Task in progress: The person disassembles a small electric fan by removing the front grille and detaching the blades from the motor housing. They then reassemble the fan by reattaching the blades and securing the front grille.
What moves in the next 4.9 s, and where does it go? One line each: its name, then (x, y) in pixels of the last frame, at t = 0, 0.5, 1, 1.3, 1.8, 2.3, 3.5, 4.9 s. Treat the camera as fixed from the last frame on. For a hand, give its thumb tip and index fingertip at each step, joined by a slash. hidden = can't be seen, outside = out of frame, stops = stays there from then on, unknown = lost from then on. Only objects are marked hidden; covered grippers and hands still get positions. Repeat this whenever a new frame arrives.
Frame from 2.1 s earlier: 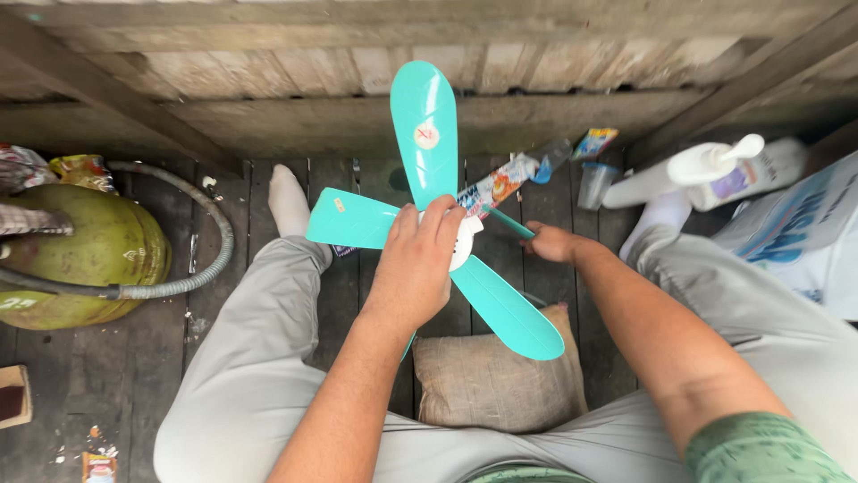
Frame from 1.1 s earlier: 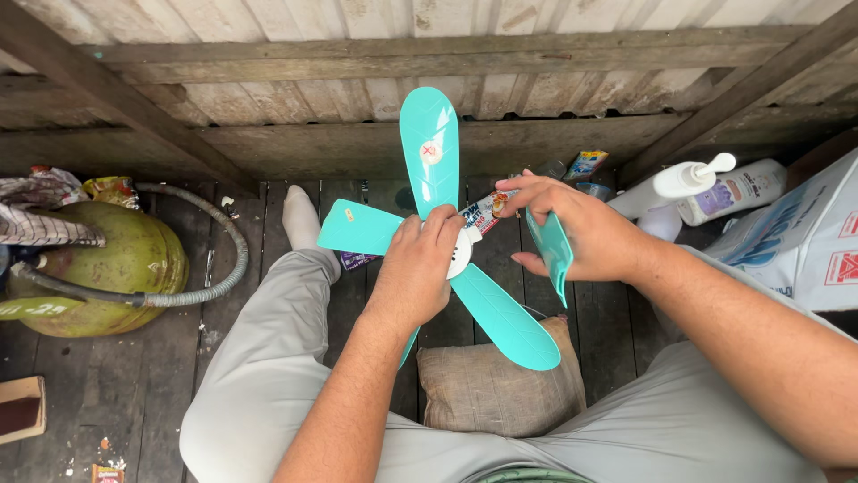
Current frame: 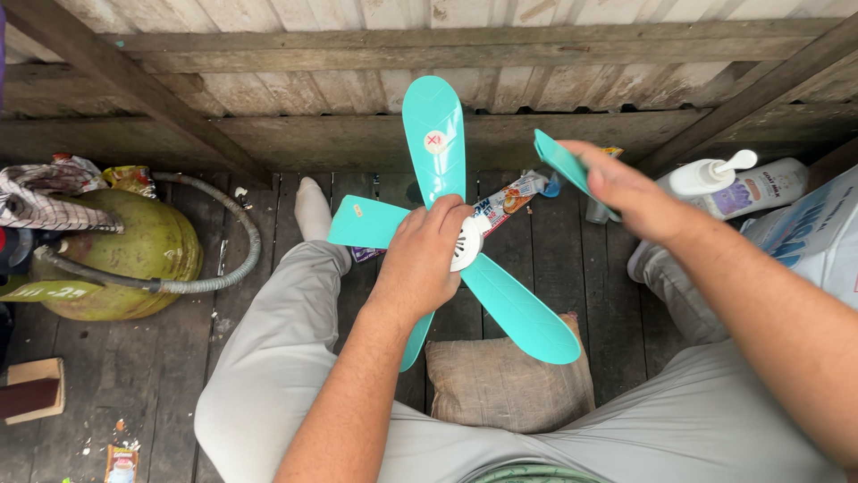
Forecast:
small teal and white clip fan: (456, 243) (462, 246) (465, 250) (467, 254) (462, 246) (463, 249) (473, 251) (473, 242)
plain teal fan blade: (572, 170) (535, 219) (533, 224) (529, 229) (543, 196) (541, 200) (555, 210) (566, 176)
teal fan blade with round sticker: (434, 141) (435, 153) (445, 156) (455, 160) (438, 155) (438, 162) (461, 157) (442, 137)
left hand: (450, 263)/(469, 212) (452, 268)/(470, 216) (452, 267)/(476, 220) (455, 271)/(486, 216) (453, 271)/(472, 210) (450, 272)/(479, 204) (461, 273)/(489, 217) (468, 271)/(487, 189)
right hand: (576, 184)/(547, 156) (536, 212)/(544, 198) (532, 218)/(539, 203) (528, 225)/(534, 211) (568, 183)/(575, 166) (559, 189)/(571, 181) (607, 109)/(560, 122) (547, 241)/(536, 211)

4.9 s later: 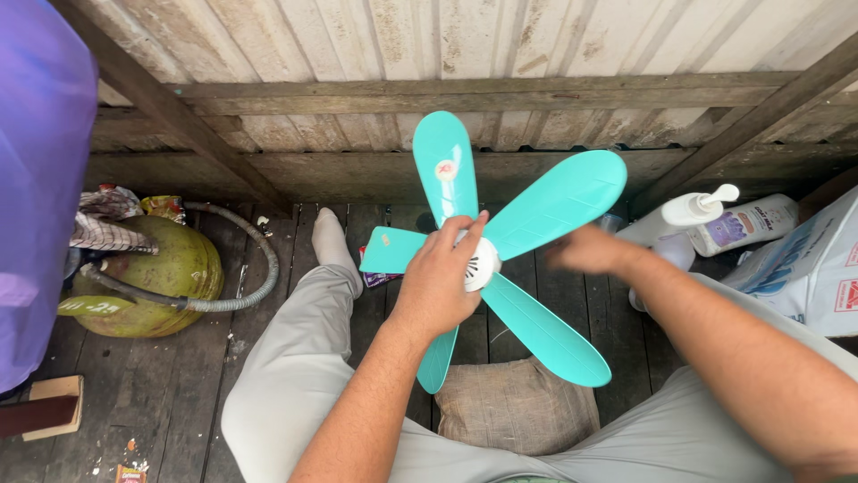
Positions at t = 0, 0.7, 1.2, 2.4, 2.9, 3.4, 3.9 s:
small teal and white clip fan: (473, 263) (498, 230) (524, 207) (522, 232) (512, 215) (519, 209) (517, 222)
plain teal fan blade: (556, 204) (601, 164) (608, 109) (579, 150) (586, 126) (607, 136) (558, 137)
teal fan blade with round sticker: (445, 169) (524, 150) (604, 147) (601, 229) (549, 170) (512, 153) (448, 160)
left hand: (469, 290)/(485, 214) (486, 276)/(480, 203) (503, 273)/(478, 277) (511, 295)/(502, 287) (518, 294)/(505, 278) (526, 289)/(518, 265) (515, 284)/(510, 258)
right hand: (546, 264)/(536, 236) (506, 257)/(507, 227) (519, 225)/(523, 216) (528, 218)/(516, 218) (520, 234)/(522, 213) (554, 228)/(536, 205) (525, 238)/(517, 227)

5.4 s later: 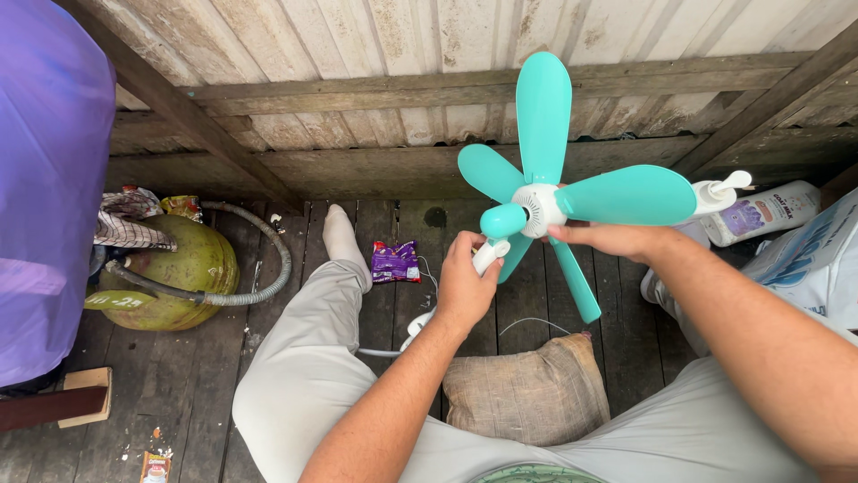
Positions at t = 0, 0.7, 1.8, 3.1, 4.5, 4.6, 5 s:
small teal and white clip fan: (527, 215) (528, 213) (526, 205) (501, 248) (478, 243) (477, 240) (493, 232)
plain teal fan blade: (543, 118) (547, 118) (574, 152) (554, 174) (490, 139) (486, 133) (501, 136)
teal fan blade with round sticker: (626, 196) (619, 183) (503, 101) (451, 177) hidden hidden (538, 196)
left hand: (499, 259)/(483, 243) (495, 254)/(485, 231) (483, 243)/(499, 233) (505, 300)/(521, 246) (487, 271)/(464, 214) (486, 266)/(466, 210) (456, 296)/(440, 264)
right hand: (547, 235)/(545, 213) (549, 224)/(544, 196) (553, 226)/(550, 212) (533, 261)/(525, 255) (512, 282)/(496, 236) (512, 276)/(497, 235) (516, 257)/(514, 233)

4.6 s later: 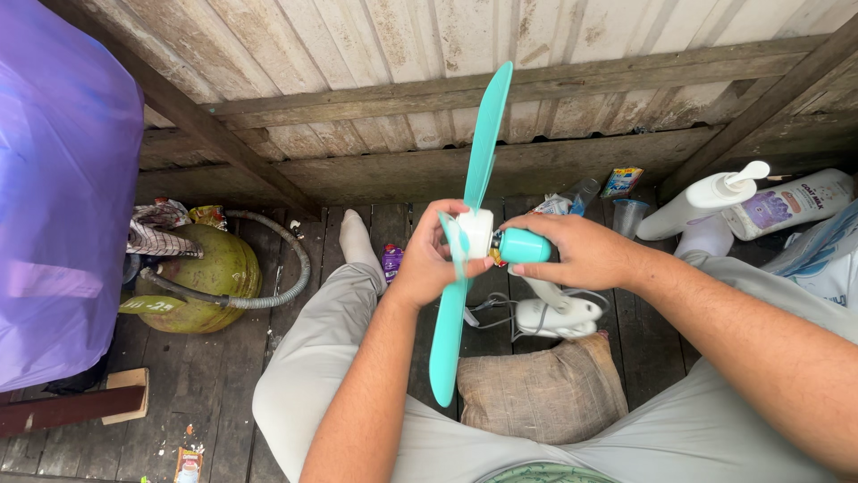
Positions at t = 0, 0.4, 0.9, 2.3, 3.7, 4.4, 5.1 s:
small teal and white clip fan: (483, 240) (499, 232) (494, 234) (490, 295) (490, 292) (483, 285) (467, 282)
plain teal fan blade: (488, 134) (504, 136) (516, 137) (586, 248) (580, 260) (574, 245) (558, 259)
teal fan blade with round sticker: hidden (543, 195) (558, 207) (556, 366) (538, 358) (524, 346) (505, 323)
left hand: (492, 265)/(471, 210) (464, 296)/(448, 264) (487, 279)/(499, 221) (490, 332)/(510, 279) (491, 323)/(511, 275) (481, 314)/(502, 266) (469, 287)/(482, 258)
right hand: (518, 274)/(503, 234) (522, 256)/(521, 231) (499, 256)/(522, 246) (532, 300)/(518, 261) (532, 299)/(515, 261) (535, 278)/(520, 219) (550, 254)/(564, 242)

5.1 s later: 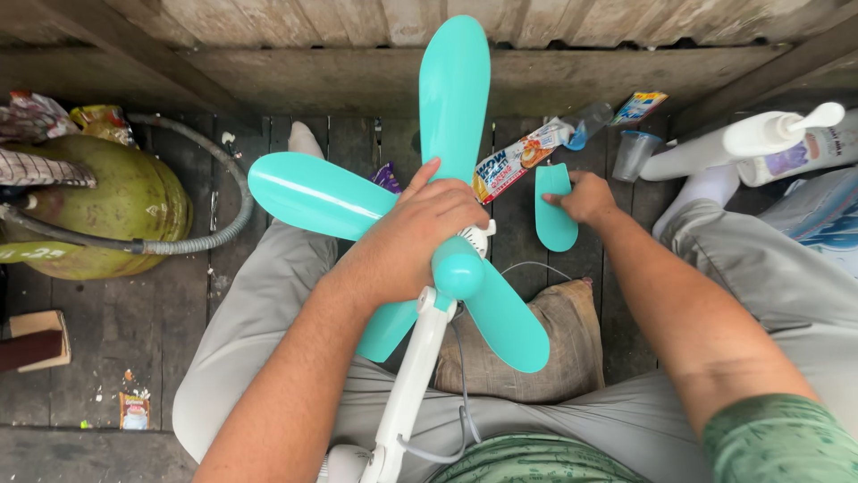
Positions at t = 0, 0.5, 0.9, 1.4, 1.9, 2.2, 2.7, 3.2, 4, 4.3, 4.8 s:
small teal and white clip fan: (459, 262) (466, 255) (471, 257) (443, 204) (466, 217) (472, 216) (469, 214) (470, 213) (408, 184) (409, 180) (384, 168)
plain teal fan blade: (555, 207) (534, 207) (534, 209) (609, 428) stops
teal fan blade with round sticker: (508, 319) (521, 296) (531, 314) (552, 254) (604, 255) (603, 259) (606, 264) (601, 262) (542, 205) (547, 208) (519, 166)
left hand: (460, 267)/(481, 231) (471, 258)/(492, 224) (481, 259)/(499, 228) (472, 226)/(453, 159) (503, 232)/(482, 176) (508, 227)/(486, 170) (507, 228)/(489, 174) (504, 231)/(488, 179) (454, 196)/(426, 143) (456, 195)/(426, 139) (430, 175)/(395, 127)
right hand: (546, 200)/(562, 185) (541, 206)/(551, 195) (543, 190)/(546, 170) (517, 205)/(511, 173) (507, 241)/(508, 181) (502, 240)/(512, 187) (505, 243)/(511, 187) (506, 245)/(508, 184) (552, 228)/(502, 168) (544, 233)/(505, 168) (577, 145)/(570, 150)

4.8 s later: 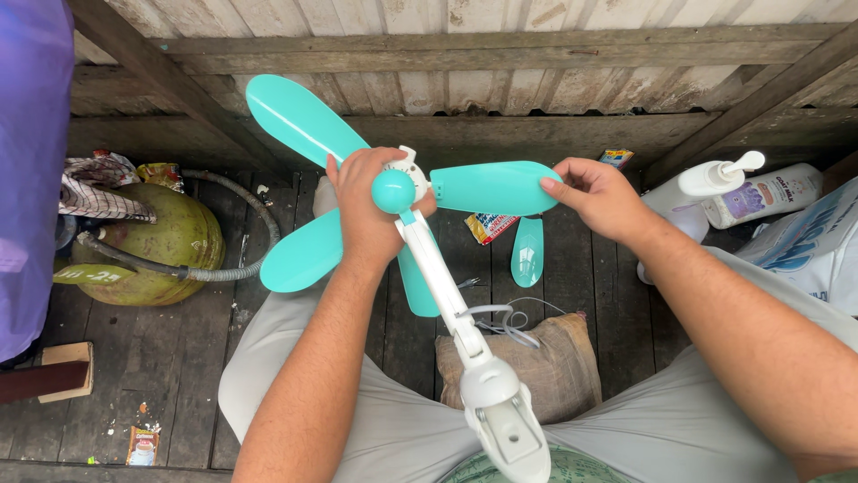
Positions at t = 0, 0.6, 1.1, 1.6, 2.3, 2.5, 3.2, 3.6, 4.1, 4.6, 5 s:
small teal and white clip fan: (397, 190) (364, 184) (395, 209) (406, 222) (424, 228) (424, 229) (487, 277) (477, 235) (472, 250) (485, 267) (482, 267)
teal fan blade with round sticker: (496, 188) (544, 167) (521, 209) (546, 222) (523, 241) (523, 238) (525, 265) stops
left hand: (432, 197)/(407, 160) (407, 191)/(374, 157) (438, 223)/(416, 177) (445, 233)/(427, 190) (455, 243)/(448, 198) (457, 250)/(448, 201) (507, 310)/(518, 255) (514, 281)/(474, 191) (489, 273)/(491, 208) (506, 299)/(503, 232) (495, 293)/(503, 239)
right hand: (544, 180)/(540, 185) (591, 166)/(591, 166) (558, 201)/(559, 203) (545, 250)/(550, 236) (514, 280)/(520, 272) (511, 257)/(517, 250) (500, 200)/(489, 200) (528, 168)/(518, 161) (544, 257)/(554, 229) (538, 258)/(512, 220) (535, 266)/(508, 226)

